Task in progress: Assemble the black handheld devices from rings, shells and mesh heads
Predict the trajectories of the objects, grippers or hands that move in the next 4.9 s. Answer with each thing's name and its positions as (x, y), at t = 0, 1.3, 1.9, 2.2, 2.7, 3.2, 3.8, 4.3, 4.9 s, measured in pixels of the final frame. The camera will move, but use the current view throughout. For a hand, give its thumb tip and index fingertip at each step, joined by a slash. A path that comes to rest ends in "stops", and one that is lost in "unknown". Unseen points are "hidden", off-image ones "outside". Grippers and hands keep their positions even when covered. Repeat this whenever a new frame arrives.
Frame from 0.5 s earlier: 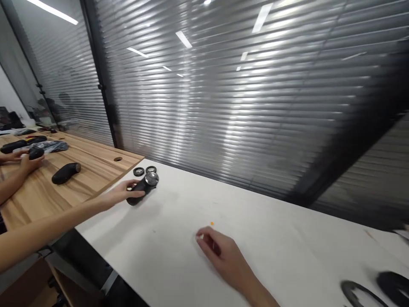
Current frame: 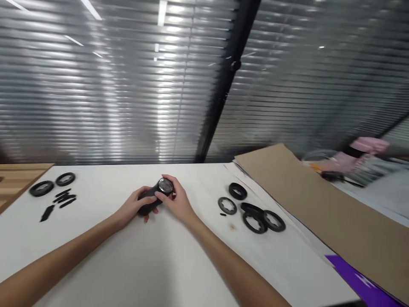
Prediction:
black handheld device body: (155, 197) (152, 200) (152, 198) (152, 197) (153, 198) (153, 198) (152, 197) (154, 204) (158, 207)
black plastic ring: (238, 189) (238, 189) (237, 191) (231, 180) (174, 190) (169, 196) (171, 186) (161, 191) (169, 196)
left hand: (157, 197)/(158, 195) (152, 188)/(160, 192) (151, 187)/(158, 193) (152, 188)/(157, 194) (153, 189)/(158, 192) (153, 188)/(159, 192) (151, 185)/(161, 192) (152, 187)/(165, 201) (154, 188)/(166, 205)

